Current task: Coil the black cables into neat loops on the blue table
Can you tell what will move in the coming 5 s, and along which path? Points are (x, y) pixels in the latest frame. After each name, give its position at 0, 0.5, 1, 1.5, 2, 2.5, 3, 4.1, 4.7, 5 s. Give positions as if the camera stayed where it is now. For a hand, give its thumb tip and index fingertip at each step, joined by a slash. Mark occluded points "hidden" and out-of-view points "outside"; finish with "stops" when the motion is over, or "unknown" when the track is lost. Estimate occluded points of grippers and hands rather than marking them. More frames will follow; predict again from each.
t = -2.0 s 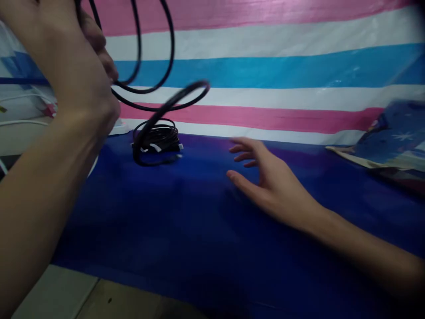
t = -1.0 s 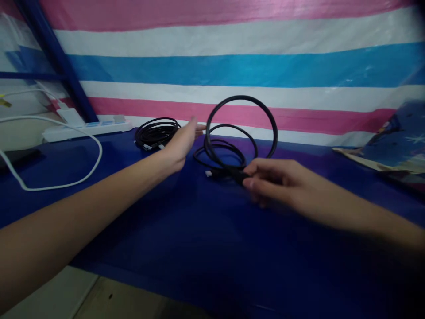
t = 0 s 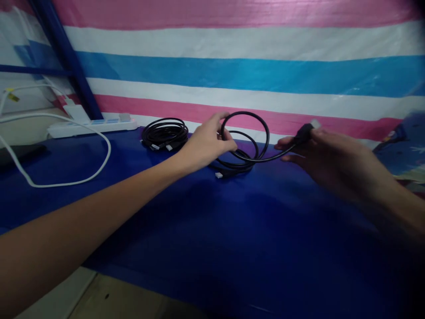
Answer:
black HDMI cable: (246, 149) (261, 159) (265, 166) (271, 174) (284, 176) (295, 172) (277, 173) (273, 161) (247, 160) (241, 152)
left hand: (232, 146)/(233, 114) (240, 157)/(254, 143) (235, 144)/(243, 125) (304, 170)/(291, 163) (310, 157)/(288, 174) (294, 144)/(275, 134) (283, 149)/(283, 157) (336, 199)/(299, 152) (276, 134)/(265, 135) (256, 129)/(260, 142)
right hand: (304, 130)/(299, 136) (280, 153)/(286, 126) (283, 153)/(290, 156) (288, 161)/(284, 117) (287, 152)/(300, 164) (298, 138)/(309, 141) (275, 148)/(282, 158) unknown

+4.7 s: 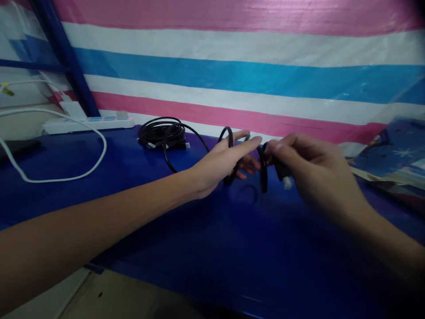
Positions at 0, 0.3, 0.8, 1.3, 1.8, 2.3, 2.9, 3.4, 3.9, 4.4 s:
black HDMI cable: (239, 159) (233, 152) (229, 149) (235, 142) (225, 132) (259, 163) (257, 156) (244, 169) (244, 126) (268, 169)
left hand: (265, 136)/(256, 136) (248, 131)/(252, 143) (254, 143)/(253, 155) (283, 146)/(284, 183) (269, 159)/(258, 179) (306, 234)/(268, 224) (266, 131)/(268, 153) (280, 158)/(253, 168) (229, 102)/(210, 125) (282, 198)/(255, 186)
right hand: (270, 144)/(267, 154) (253, 163)/(250, 146) (242, 175)/(237, 162) (249, 182)/(240, 185) (288, 133)/(267, 159) (256, 146)/(254, 172) (243, 159)/(248, 180) (222, 205)/(232, 206) (279, 157)/(274, 118) (271, 161)/(271, 123)

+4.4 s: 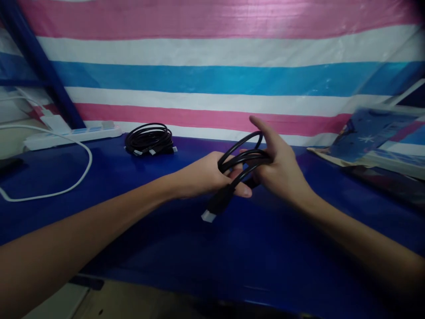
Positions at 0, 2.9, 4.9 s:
black HDMI cable: (242, 166) (213, 157) (223, 156)
left hand: (253, 191)/(230, 182) (207, 147)/(210, 146) (216, 141)/(218, 142)

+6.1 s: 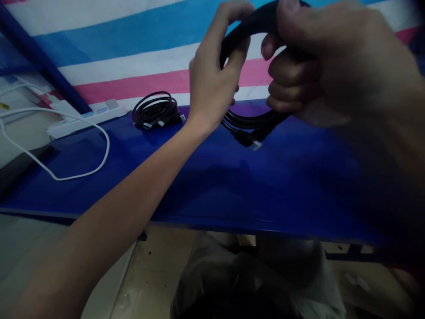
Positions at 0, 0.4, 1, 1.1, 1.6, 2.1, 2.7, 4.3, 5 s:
black HDMI cable: (259, 75) (230, 66) (237, 66) (240, 66) (240, 103) (241, 111) (247, 87) (246, 90) (273, 108)
right hand: (277, 8)/(272, 57) (239, 50)/(224, 67) (236, 76)/(240, 61) (253, 74)/(253, 60) (246, 110)/(253, 110) (247, 82)/(245, 98) (252, 89)/(256, 77) (234, 86)/(251, 95) (275, 97)/(280, 95)

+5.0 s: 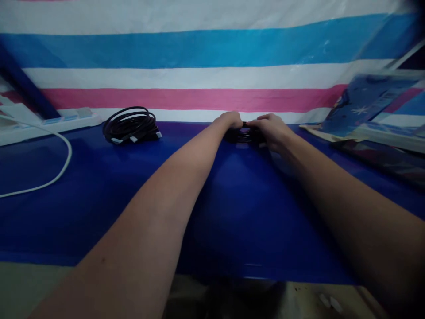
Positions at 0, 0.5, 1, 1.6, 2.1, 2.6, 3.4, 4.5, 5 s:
black HDMI cable: (244, 134) (242, 136) (240, 133) (240, 135) (236, 133) (236, 138) (247, 136) (242, 137) (243, 137)
left hand: (238, 127)/(239, 126) (238, 126)/(239, 128) (234, 132)/(235, 125) (179, 95)/(184, 96) (161, 112)/(167, 113) (225, 129)/(220, 129) (250, 152)/(250, 151) (255, 158)/(253, 152) (260, 147)/(256, 151)
right hand: (245, 124)/(250, 122) (251, 132)/(246, 128) (247, 128)/(246, 123) (246, 114)/(245, 107) (234, 145)/(232, 147) unknown

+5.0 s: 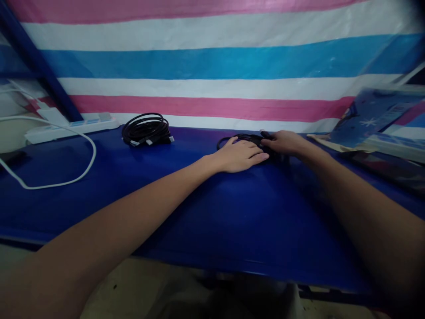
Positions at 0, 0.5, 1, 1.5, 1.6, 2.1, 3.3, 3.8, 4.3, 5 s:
black HDMI cable: (251, 144) (251, 148) (244, 146) (247, 145) (249, 146) (240, 145) stops
black HDMI cable: hidden hidden hidden hidden hidden hidden (147, 126) (133, 116) (111, 78) (262, 138)
left hand: (269, 154)/(264, 158) (242, 140)/(237, 128) (230, 137)/(237, 129) (240, 134)/(241, 124) (244, 133)/(247, 123) (173, 102)/(176, 98) (163, 133)/(162, 135) (139, 92)/(133, 101) (145, 54)/(154, 82) (232, 144)/(237, 132)
right hand: (261, 142)/(267, 145) (256, 140)/(262, 133) (255, 142)/(255, 126) (258, 135)/(263, 127) (257, 134)/(259, 128) (252, 114)/(249, 115) (241, 122)/(249, 135) (263, 104)/(261, 106) (234, 113)/(232, 116) (255, 124)/(239, 106)

